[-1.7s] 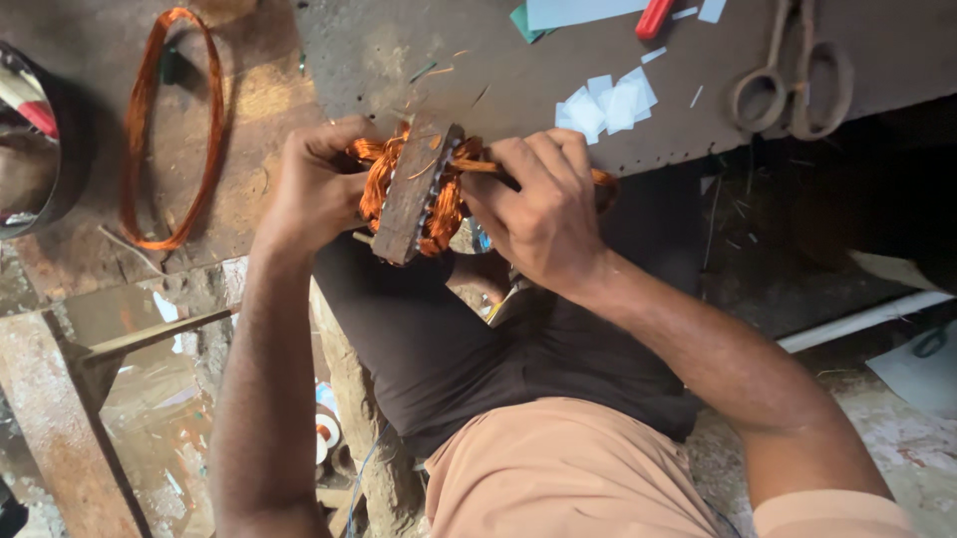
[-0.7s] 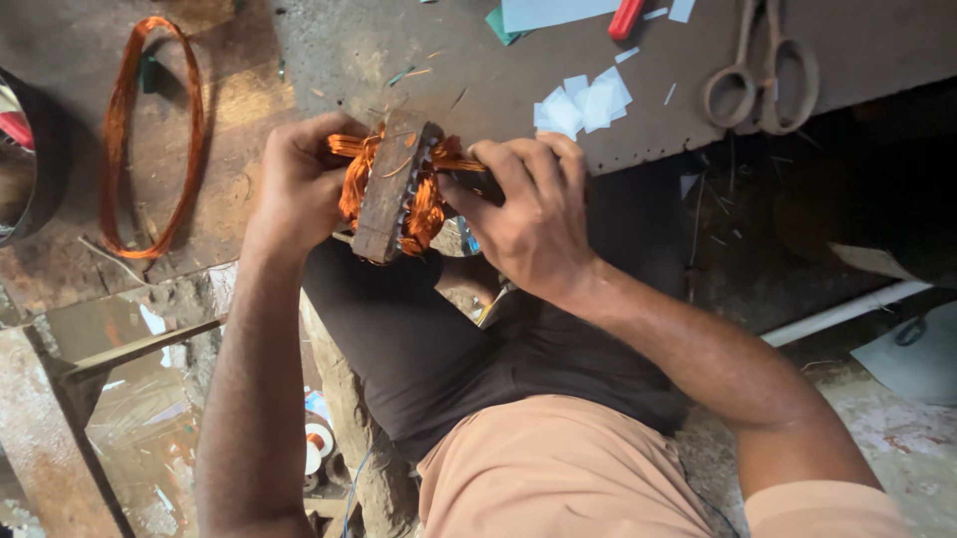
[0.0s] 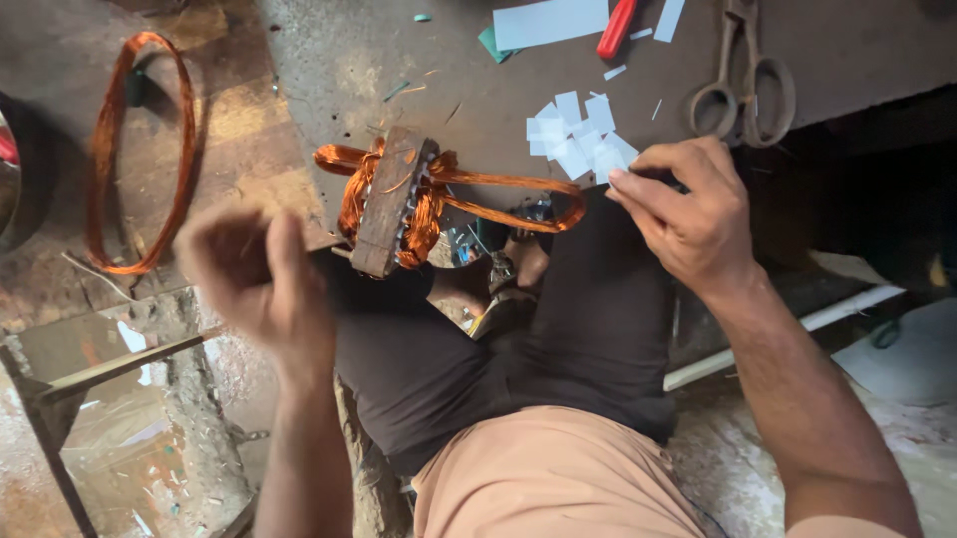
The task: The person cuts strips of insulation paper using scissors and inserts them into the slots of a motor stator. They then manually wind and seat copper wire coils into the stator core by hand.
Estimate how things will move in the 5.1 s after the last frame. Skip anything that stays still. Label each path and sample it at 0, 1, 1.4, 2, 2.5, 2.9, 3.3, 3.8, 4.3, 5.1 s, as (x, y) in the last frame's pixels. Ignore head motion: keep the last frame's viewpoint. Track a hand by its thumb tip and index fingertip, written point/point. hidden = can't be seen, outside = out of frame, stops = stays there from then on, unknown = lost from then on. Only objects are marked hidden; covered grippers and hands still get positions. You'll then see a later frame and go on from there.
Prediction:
copper wire coil loop: (486, 191) (486, 191) (486, 191) (486, 191) (479, 170) (487, 168) (487, 164) (485, 155) (488, 160) (491, 164)
small white insulation paper strip: (618, 158) (629, 200) (563, 276) (454, 221) hidden hidden hidden hidden hidden hidden
left hand: (285, 212)/(248, 215) (605, 223)/(596, 168) (553, 289)/(553, 261) (221, 243)/(225, 239) (353, 177)/(347, 144) (386, 171)/(383, 157) (384, 167)/(376, 164) (386, 168)/(373, 163) (386, 164)/(371, 159) (389, 164)/(386, 142)
right hand: (611, 194)/(618, 175) (633, 210)/(652, 189) (579, 279)/(583, 268) (476, 231)/(478, 218) (454, 207)/(456, 199) (456, 203)/(459, 195) (448, 199)/(452, 189) (450, 198)/(452, 193) (448, 194)/(448, 180) (475, 207)/(456, 184)

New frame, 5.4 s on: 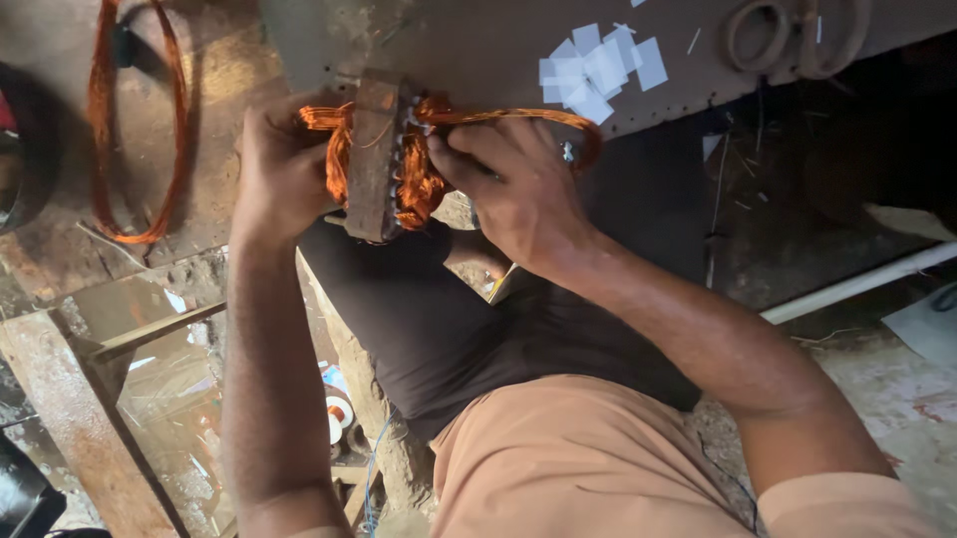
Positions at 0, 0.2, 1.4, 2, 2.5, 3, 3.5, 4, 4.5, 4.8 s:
motor stator with copper windings: (375, 157) (371, 157) (375, 157) (373, 162) (390, 137) (400, 131) stops
copper wire coil loop: (478, 117) (477, 116) (471, 117) (455, 150) (454, 206) (466, 195) (470, 182) stops
left hand: (365, 132)/(365, 103) (366, 137)/(365, 119) (367, 138)/(367, 118) (222, 113)/(236, 105) (326, 107)/(323, 74) (349, 118)/(353, 110) (362, 164)/(383, 127) (362, 160)/(398, 122) (365, 167)/(391, 120) (376, 158)/(389, 120)
right hand: (466, 175)/(435, 149) (458, 174)/(429, 148) (472, 177)/(430, 152) (387, 250)/(393, 211) (477, 147)/(469, 137) (473, 164)/(474, 133) (469, 163)/(463, 142) (467, 167)/(472, 150) (466, 163)/(465, 145) (465, 185)/(452, 149)

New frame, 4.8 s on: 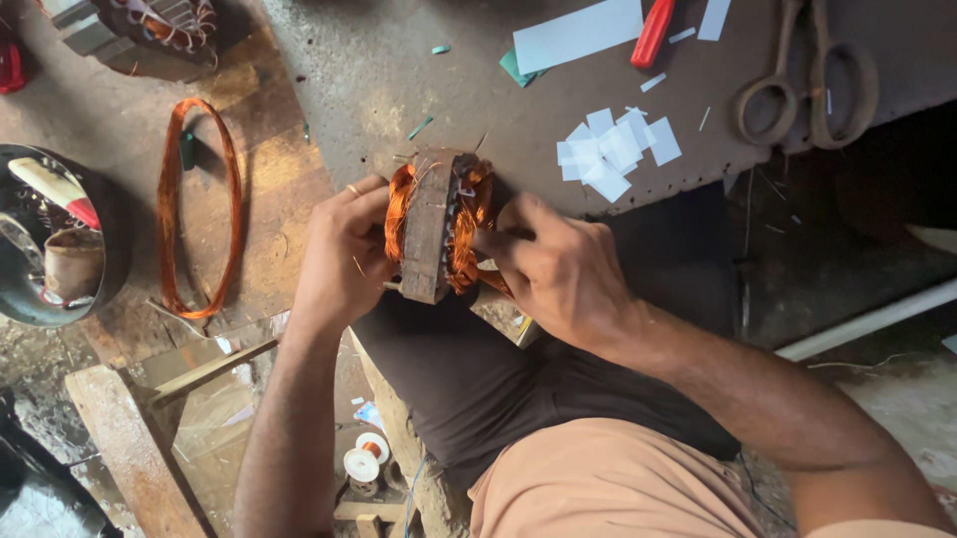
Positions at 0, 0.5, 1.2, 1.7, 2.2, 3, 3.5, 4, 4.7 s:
copper wire coil loop: (489, 273) (494, 285) (520, 277) (506, 292) stops
small white insulation paper strip: (664, 140) (664, 140) (664, 140) (664, 190) (558, 338) (489, 244) (483, 245) (478, 246) hidden
left hand: (404, 241)/(416, 209) (418, 224)/(424, 174) (399, 227)/(412, 178) (288, 249)/(272, 236) (535, 345)/(540, 330) (243, 282)/(255, 282) (334, 216)/(327, 205) (388, 192)/(395, 168) (413, 220)/(418, 201)
right hand: (487, 266)/(475, 238) (506, 267)/(479, 244) (594, 268)/(594, 252) (670, 209)/(679, 195) (565, 353)/(564, 323) (507, 256)/(521, 250) (486, 251)/(497, 242) (489, 251)/(495, 238) (495, 259)/(475, 245)

